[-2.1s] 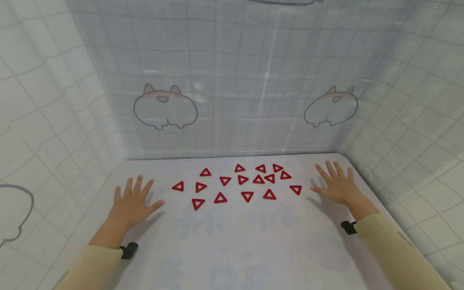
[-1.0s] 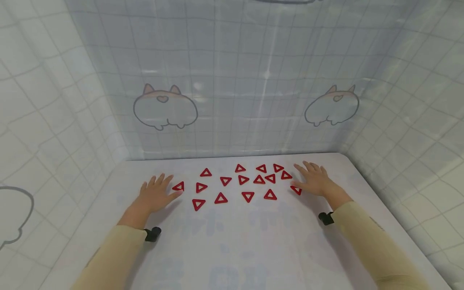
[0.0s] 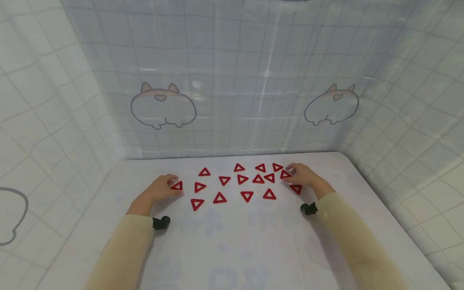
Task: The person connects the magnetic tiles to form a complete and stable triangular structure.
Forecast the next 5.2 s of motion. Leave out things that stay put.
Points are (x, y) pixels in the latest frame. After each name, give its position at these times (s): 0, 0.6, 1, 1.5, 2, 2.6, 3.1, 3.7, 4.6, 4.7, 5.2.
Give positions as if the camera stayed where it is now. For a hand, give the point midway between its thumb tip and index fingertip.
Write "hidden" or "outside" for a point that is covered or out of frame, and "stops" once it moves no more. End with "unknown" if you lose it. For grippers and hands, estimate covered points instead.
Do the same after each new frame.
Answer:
red and yellow triangular magnetic tile: (178, 186) (178, 186) (178, 187) (176, 188) (175, 193) (192, 203) (212, 214) (229, 221) (234, 223) stops
red and yellow triangular magnetic tile: (285, 175) (285, 174) (286, 174) (286, 175) (286, 178) (279, 191) (269, 205) (256, 214) (249, 220) stops
left hand: (172, 187) (173, 188) (172, 189) (171, 190) (171, 197) (189, 206) (210, 219) (227, 226) (230, 227) stops
right hand: (280, 176) (277, 177) (278, 177) (279, 177) (277, 180) (269, 195) (258, 208) (246, 219) (239, 226) stops

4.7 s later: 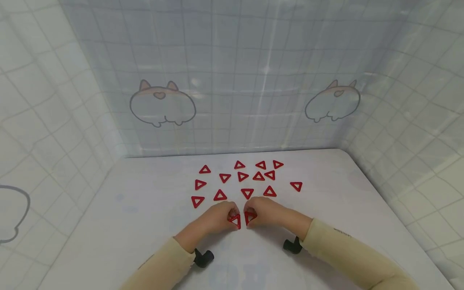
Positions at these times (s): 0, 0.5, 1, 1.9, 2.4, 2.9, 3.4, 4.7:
red and yellow triangular magnetic tile: (205, 169) (205, 169) (205, 169) (205, 169) (205, 169) (205, 169) (205, 169) (205, 179)
left hand: (231, 224) (233, 224) (233, 224) (229, 216) (206, 177) (199, 168) (201, 169) (202, 180)

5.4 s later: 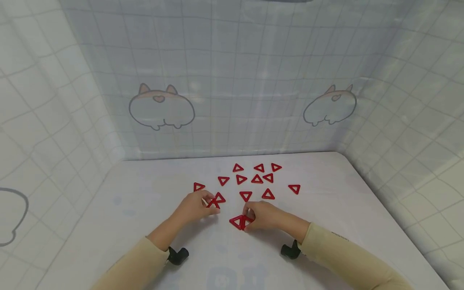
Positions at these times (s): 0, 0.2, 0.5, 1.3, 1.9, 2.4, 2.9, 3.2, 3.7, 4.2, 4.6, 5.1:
red and yellow triangular magnetic tile: (246, 222) (246, 221) (246, 221) (245, 221) (244, 222) (244, 222) (241, 220) (240, 218) (237, 220) (236, 220) (236, 218) (236, 223)
red and yellow triangular magnetic tile: (213, 204) (216, 213) (220, 223) (224, 228) (227, 226) (228, 224) (228, 219) (229, 218) (230, 219) stops
left hand: (210, 208) (213, 217) (217, 228) (218, 232) (220, 231) (220, 230) (221, 223) (222, 221) (223, 221) (223, 221) (226, 222) (228, 223)
right hand: (238, 226) (238, 225) (237, 225) (238, 226) (237, 226) (237, 226) (235, 223) (234, 222) (231, 221) (229, 220) (232, 216) (248, 187)

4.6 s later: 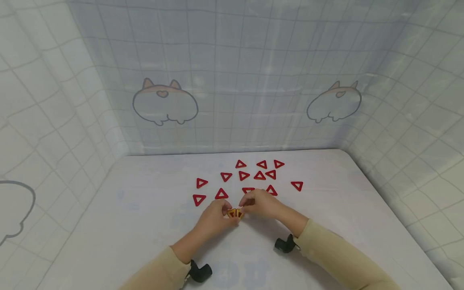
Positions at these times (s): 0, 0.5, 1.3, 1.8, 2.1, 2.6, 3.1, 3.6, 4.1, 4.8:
red and yellow triangular magnetic tile: (239, 213) (239, 218) stops
red and yellow triangular magnetic tile: (279, 164) (279, 164) (279, 164) (279, 164) (278, 162) (281, 163) (281, 167) (278, 181) (265, 199) (253, 212)
right hand: (234, 211) (251, 182) (273, 162) (273, 163) (272, 164) (276, 166) (274, 168) (269, 183) (256, 202) (243, 217)

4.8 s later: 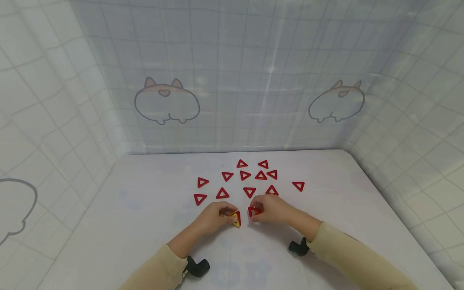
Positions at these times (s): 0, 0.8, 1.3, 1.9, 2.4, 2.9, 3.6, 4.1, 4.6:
red and yellow triangular magnetic tile: (236, 217) (236, 218) (235, 218) (235, 219) (235, 219) (235, 219) (232, 214) (207, 185) (192, 172)
red and yellow triangular magnetic tile: (237, 220) (236, 220) (236, 221) (236, 222) (236, 223) (236, 223) (233, 216) (209, 186) (193, 174)
red and yellow triangular magnetic tile: (235, 215) (235, 215) (234, 215) (234, 216) (235, 216) (235, 217) (231, 211) (206, 183) (191, 171)
red and yellow triangular magnetic tile: (254, 212) (247, 214) (244, 217) (240, 218) (239, 219) (238, 220) (235, 214) (211, 185) (195, 172)
left hand: (231, 217) (231, 217) (231, 217) (231, 218) (230, 218) (233, 218) (228, 212) (202, 183) (185, 169)
right hand: (244, 217) (236, 220) (237, 221) (234, 221) (233, 222) (237, 220) (262, 195) (287, 184) (293, 186)

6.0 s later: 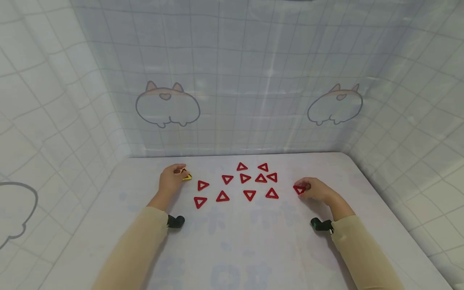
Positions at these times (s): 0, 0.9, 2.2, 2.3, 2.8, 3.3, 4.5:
red triangular magnetic tile: (299, 189) (298, 200) (278, 210) (276, 210) (265, 212) (255, 215) (248, 220)
red triangular magnetic tile: (203, 185) (203, 185) (207, 192) (209, 195) (222, 208) (230, 215) (235, 221)
left hand: (178, 170) (195, 186) (203, 194) (205, 198) (218, 212) (227, 221) (230, 226)
right hand: (291, 193) (290, 205) (270, 215) (267, 215) (255, 217) (244, 219) (240, 225)

